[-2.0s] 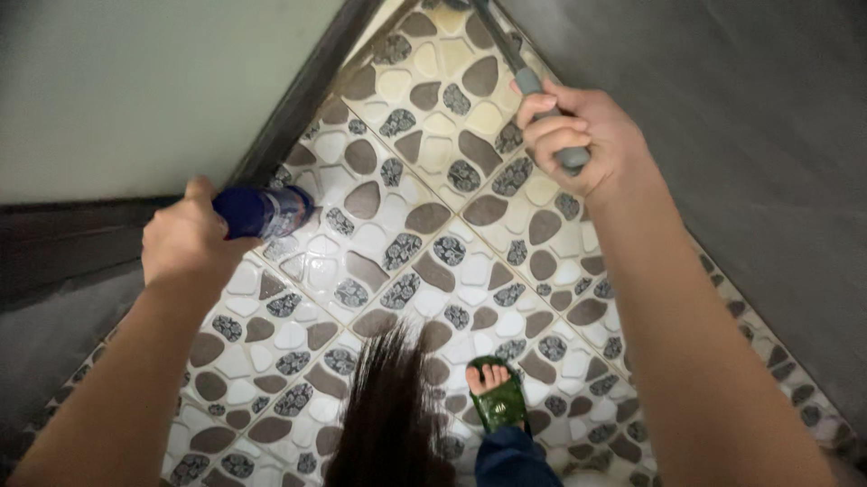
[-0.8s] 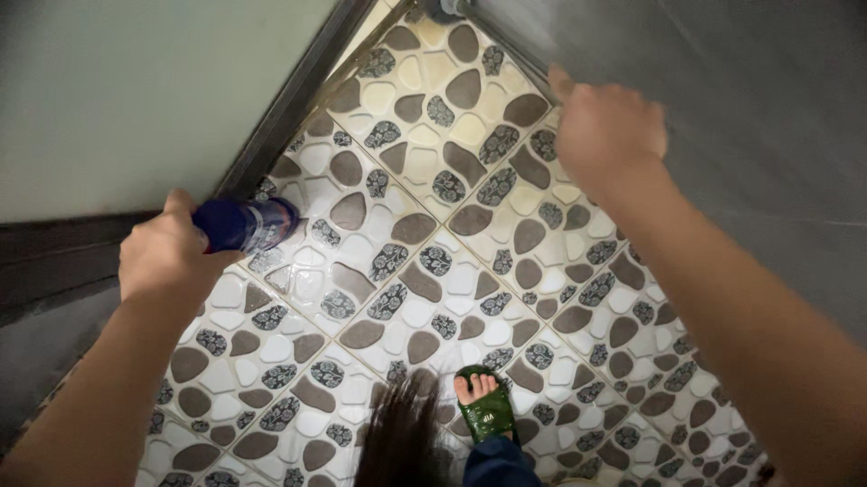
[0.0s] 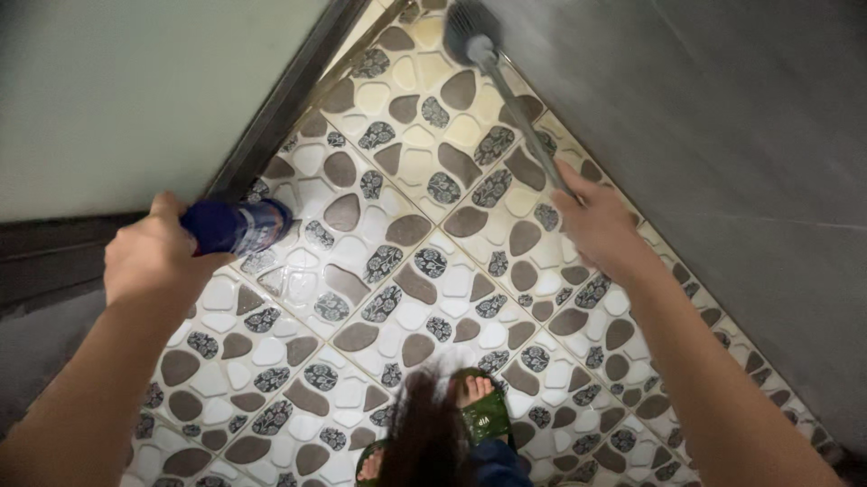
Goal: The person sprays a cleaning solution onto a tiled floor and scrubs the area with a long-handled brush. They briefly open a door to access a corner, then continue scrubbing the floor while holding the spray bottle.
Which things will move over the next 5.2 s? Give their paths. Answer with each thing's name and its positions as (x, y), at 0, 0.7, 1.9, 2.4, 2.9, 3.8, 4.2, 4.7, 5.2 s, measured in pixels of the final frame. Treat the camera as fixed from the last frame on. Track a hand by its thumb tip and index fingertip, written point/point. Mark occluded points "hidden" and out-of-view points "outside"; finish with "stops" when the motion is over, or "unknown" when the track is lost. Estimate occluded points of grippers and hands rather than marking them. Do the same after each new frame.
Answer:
blue cleaner bottle with red nozzle: (236, 226) (244, 230) (247, 229) (254, 231) (248, 232) (249, 240) (303, 283) (380, 320) (375, 331)
long-handled gray scrub brush: (518, 115) (502, 142) (497, 210) (471, 121) (492, 222) (443, 184) (413, 174) (405, 186) (400, 186)
left hand: (231, 262)/(180, 218) (240, 267)/(192, 231) (244, 263)/(193, 225) (249, 264)/(199, 223) (245, 267)/(194, 228) (247, 273)/(210, 225) (307, 307)/(283, 285) (392, 370)/(368, 345) (406, 334)/(349, 365)
right hand: (555, 198)/(559, 166) (531, 233)/(538, 195) (524, 303)/(534, 273) (496, 196)/(501, 181) (524, 314)/(531, 298) (453, 283)/(463, 263) (382, 326)/(387, 266) (372, 363)/(374, 290) (366, 361)/(376, 295)

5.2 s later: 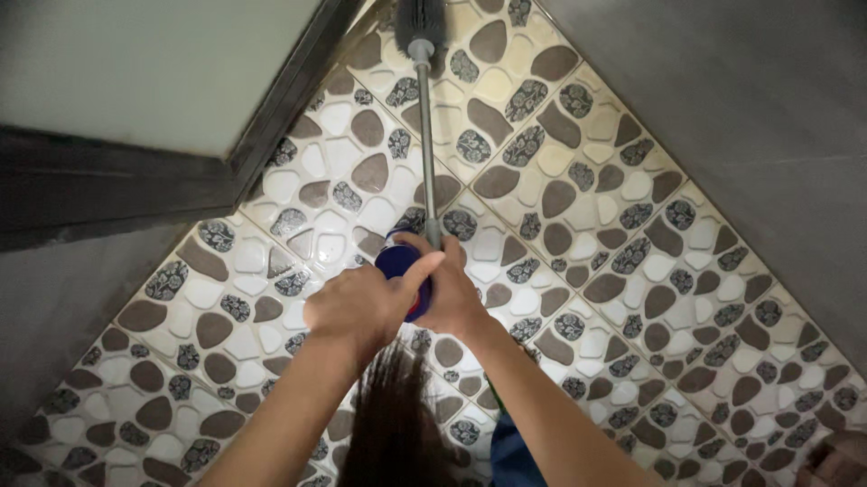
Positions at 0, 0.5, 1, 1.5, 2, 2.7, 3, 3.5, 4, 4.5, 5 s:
blue cleaner bottle with red nozzle: (404, 271) (403, 266) (409, 272) (406, 259) (510, 228) (588, 205) (606, 197) (634, 212) (654, 296) (557, 246) (422, 234)
long-handled gray scrub brush: (427, 130) (438, 148) (451, 179) stops
clear plastic bottle cap: hidden (402, 295) (392, 271) (380, 245) (480, 181) hidden hidden hidden hidden (436, 206) (384, 220)
left hand: (437, 267)/(379, 303) (410, 321)/(404, 282) (449, 277)/(385, 285) (409, 252)/(395, 240) (499, 206)/(490, 185) (435, 131)/(413, 182) (399, 193)/(371, 236) (419, 203)/(388, 234) (415, 207)/(385, 238) (453, 203)/(425, 211) (407, 233)/(367, 227)
right hand: (394, 304)/(403, 238) (455, 307)/(463, 256) (394, 329)/(415, 236) (391, 283)/(396, 218) (502, 261)/(505, 203) (567, 214)/(569, 181) (584, 191)/(591, 185) (616, 208)/(619, 196) (632, 289)/(632, 277) (546, 278)/(563, 222) (418, 263)/(423, 206)

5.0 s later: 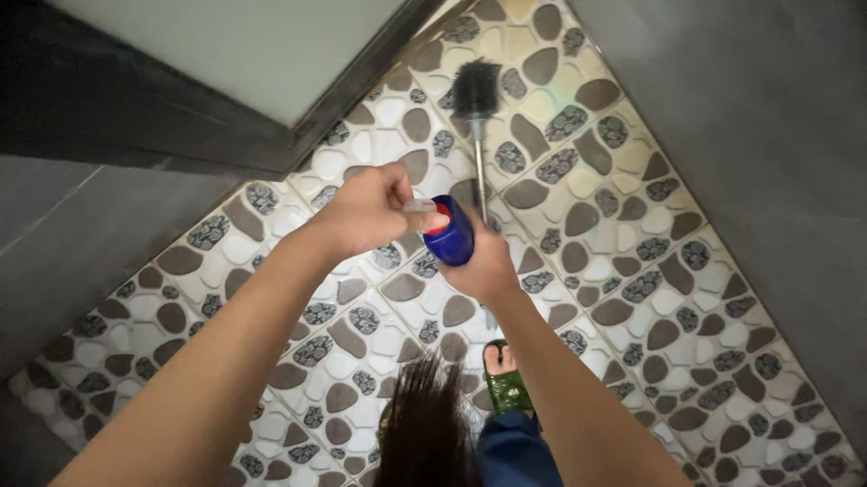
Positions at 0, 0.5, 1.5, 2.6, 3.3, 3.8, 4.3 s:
blue cleaner bottle with red nozzle: (448, 233) (421, 232) (465, 252) (445, 217) (485, 264) (474, 238) (470, 226)
clear plastic bottle cap: (419, 211) (388, 226) (456, 232) (431, 173) (468, 251) (466, 241) hidden
left hand: (438, 227)/(401, 215) (408, 233)/(373, 214) (452, 245)/(461, 217) (439, 179)/(421, 170) (475, 273)/(476, 243) (469, 262)/(468, 228) (491, 228)/(455, 239)
right hand: (439, 259)/(454, 206) (406, 252)/(426, 201) (433, 273)/(464, 221) (432, 244)/(455, 192) (461, 288)/(479, 230) (449, 261)/(470, 204) (454, 267)/(466, 216)

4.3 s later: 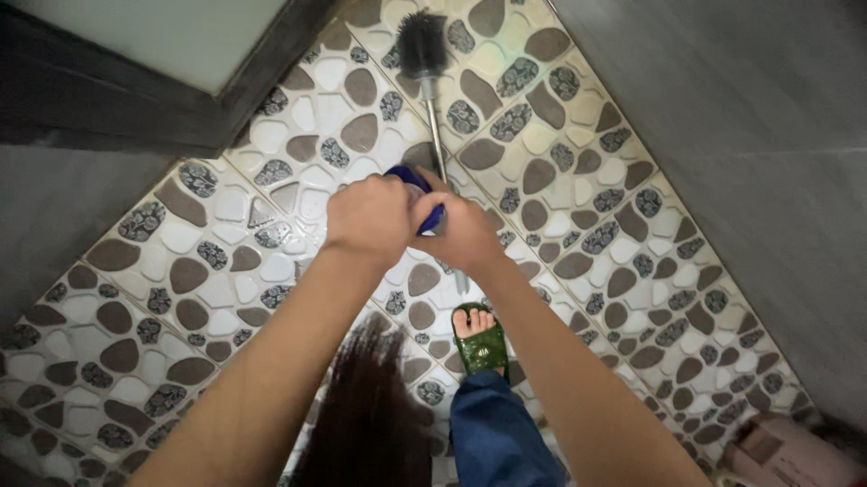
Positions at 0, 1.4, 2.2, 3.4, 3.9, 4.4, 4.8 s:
blue cleaner bottle with red nozzle: (419, 198) (423, 196) hidden (408, 162) (416, 150) (444, 158) (415, 174)
long-handled gray scrub brush: (438, 146) (438, 146) (448, 144) (498, 15) (511, 98) (504, 60) (499, 46)
left hand: (439, 199)/(403, 214) (430, 199)/(405, 190) (451, 162)/(435, 174) (439, 194)/(428, 182) (444, 197)/(444, 196) (463, 205)/(455, 177) (421, 192)/(386, 154)
right hand: (406, 243)/(414, 187) (477, 277)/(486, 266) (460, 280)/(476, 270) (526, 122)/(539, 125) (534, 206)/(545, 219) (517, 147)/(520, 178) (521, 133)/(525, 165)

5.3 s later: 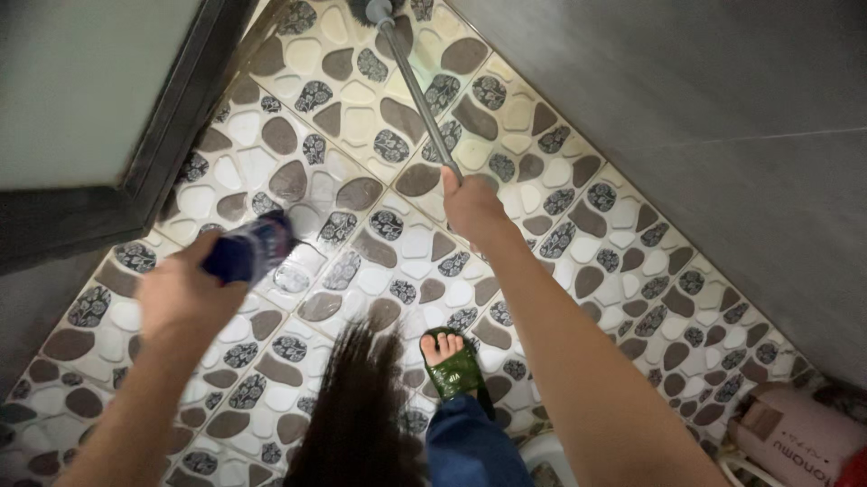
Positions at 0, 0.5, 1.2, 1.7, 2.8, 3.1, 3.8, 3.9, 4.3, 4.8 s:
blue cleaner bottle with red nozzle: (252, 249) (229, 242) (241, 239) (230, 236) (239, 252) (230, 253) (240, 257) stops
long-handled gray scrub brush: (416, 92) (393, 57) (393, 40) (421, 130) (433, 102) (462, 186) (456, 125) (460, 128) (480, 197) (455, 132)
left hand: (238, 285)/(215, 230) (238, 247)/(196, 227) (243, 261)/(204, 236) (238, 253)/(200, 228) stops
right hand: (444, 168)/(457, 206) (430, 145)/(441, 124) (431, 131)/(450, 157) (486, 223)/(495, 253) (459, 156)/(482, 184) (489, 255)/(494, 286) (470, 161)/(484, 190) (473, 167)/(485, 202) (485, 257)/(488, 284) (458, 149)/(473, 175)

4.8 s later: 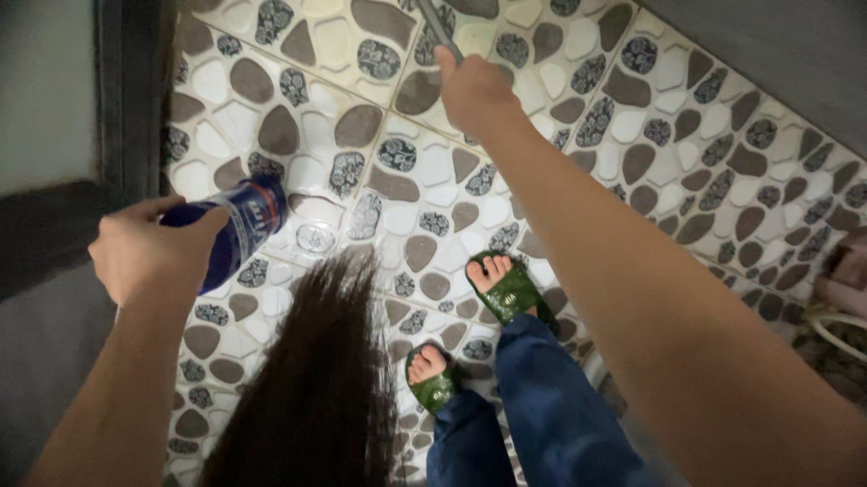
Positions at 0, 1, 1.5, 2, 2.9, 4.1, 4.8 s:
blue cleaner bottle with red nozzle: (232, 226) (232, 225) (234, 218) (227, 210) (227, 212) (230, 209) (221, 212)
long-handled gray scrub brush: (428, 14) (471, 48) outside (467, 98) outside outside (432, 86)
right hand: (443, 49)/(468, 81) (499, 111)/(520, 146) (444, 51)/(476, 100) (510, 186)/(526, 218) (456, 84)/(480, 136) (448, 62)/(476, 109) (478, 169)/(501, 204)

